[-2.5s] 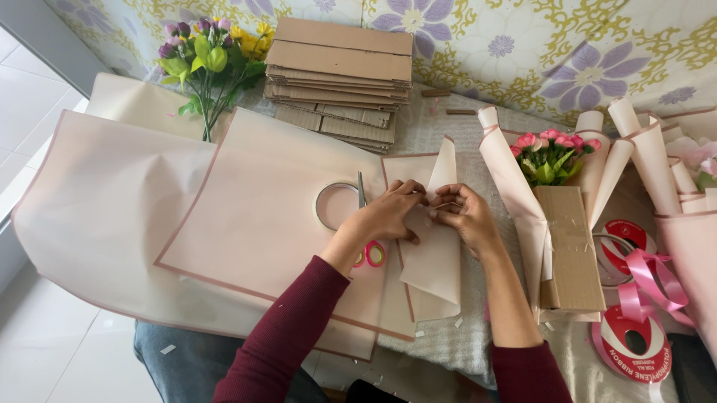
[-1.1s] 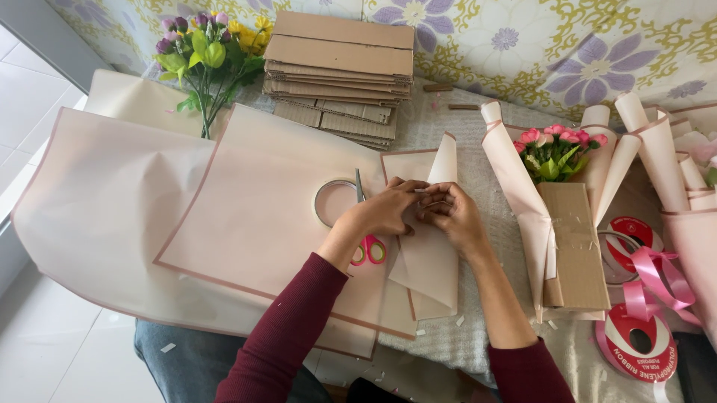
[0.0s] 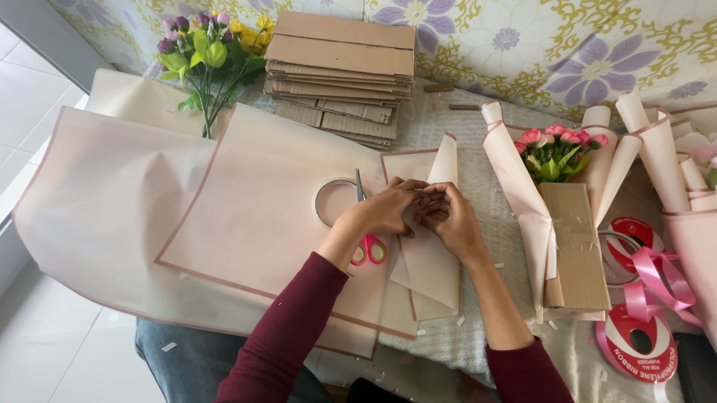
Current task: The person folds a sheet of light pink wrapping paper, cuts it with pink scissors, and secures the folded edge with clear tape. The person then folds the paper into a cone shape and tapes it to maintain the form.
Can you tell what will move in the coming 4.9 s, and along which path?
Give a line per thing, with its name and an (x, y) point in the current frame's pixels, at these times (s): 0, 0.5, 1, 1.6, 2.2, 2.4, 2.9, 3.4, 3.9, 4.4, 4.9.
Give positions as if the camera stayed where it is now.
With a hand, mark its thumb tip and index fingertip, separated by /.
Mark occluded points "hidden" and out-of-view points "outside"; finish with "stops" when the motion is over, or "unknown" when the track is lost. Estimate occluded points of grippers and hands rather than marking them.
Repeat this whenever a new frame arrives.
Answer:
small light pink wrapping paper sheet: (427, 235) (427, 234) (427, 233) (427, 234) (427, 234) (427, 233) (427, 223) (479, 181) (448, 189) (417, 193) (426, 196)
left hand: (411, 241)/(422, 204) (413, 240)/(421, 199) (413, 242)/(420, 195) (411, 241)/(423, 193) (413, 241)/(424, 188) (412, 241)/(423, 188) (416, 209)/(421, 176) (445, 191)/(446, 175) (451, 204)/(440, 190) (404, 173)/(400, 191) (414, 180)/(406, 197)
right hand: (418, 219)/(424, 192) (417, 219)/(425, 190) (417, 219)/(425, 189) (419, 218)/(435, 183) (426, 197)/(442, 182) (427, 191)/(444, 180) (437, 214)/(457, 194) (505, 187)/(519, 171) (468, 185)/(483, 166) (415, 210)/(443, 178) (412, 210)/(437, 180)

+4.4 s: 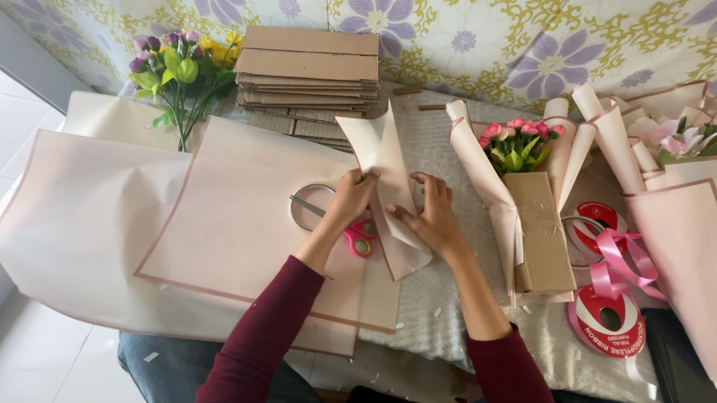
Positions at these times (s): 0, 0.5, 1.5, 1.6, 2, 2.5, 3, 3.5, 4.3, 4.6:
small light pink wrapping paper sheet: (390, 193) (398, 195) (404, 192) (408, 198) (410, 203) (412, 209) (408, 196) (386, 194) (394, 247) (397, 247)
small piece of clear tape: hidden hidden hidden (400, 207) (402, 208) (413, 213) (440, 198) (434, 218) (419, 195) (427, 193)
left hand: (377, 175)/(375, 192) (386, 181)/(380, 198) (393, 194)/(391, 203) (394, 198)/(391, 206) (393, 206)/(386, 213) (394, 212)/(385, 213) (372, 192)/(361, 196) (398, 194)/(391, 154) (405, 191)/(416, 181) (402, 183)/(399, 186)
right hand: (386, 209)/(412, 176) (382, 209)/(406, 179) (399, 199)/(411, 194) (396, 210)/(408, 199) (399, 212)/(408, 205) (408, 210)/(415, 209) (441, 199)/(445, 202) (433, 217)/(436, 195) (418, 197)/(420, 195) (428, 190)/(429, 199)

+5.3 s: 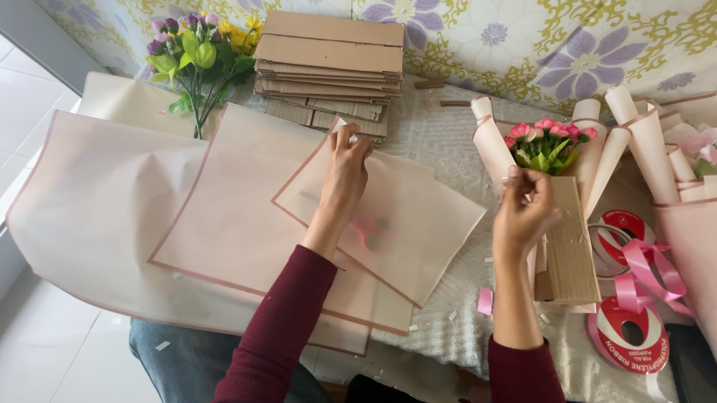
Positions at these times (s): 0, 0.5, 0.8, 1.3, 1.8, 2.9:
small light pink wrapping paper sheet: (381, 215) (389, 225) (396, 222) (417, 234) (415, 236) (433, 224)
small piece of clear tape: (512, 175) (448, 209) (437, 212) (437, 203) (429, 203) (454, 199)
left hand: (363, 152)/(366, 154) (337, 157)/(322, 135) (356, 164)/(336, 119) (385, 207)/(375, 175) (385, 208)/(373, 189) (429, 233)/(425, 191)
right hand: (516, 168)/(514, 174) (460, 190)/(416, 192) (435, 200)/(424, 189) (436, 191)/(427, 175) (430, 192)/(418, 180) (461, 186)/(439, 206)

